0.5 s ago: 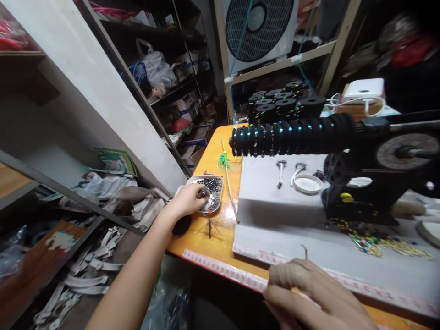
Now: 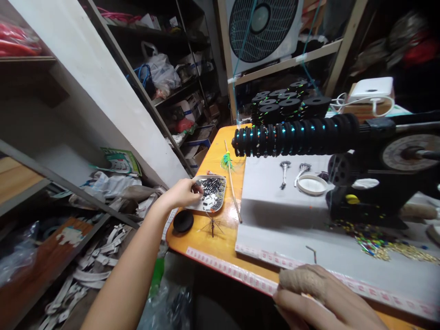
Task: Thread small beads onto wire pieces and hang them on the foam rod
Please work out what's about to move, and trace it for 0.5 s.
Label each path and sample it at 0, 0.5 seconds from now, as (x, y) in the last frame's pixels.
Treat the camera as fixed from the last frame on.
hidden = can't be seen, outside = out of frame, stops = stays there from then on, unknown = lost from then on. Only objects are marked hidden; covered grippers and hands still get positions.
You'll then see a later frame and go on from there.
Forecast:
dark gray bundle of wire pieces: (196, 188) (186, 194)

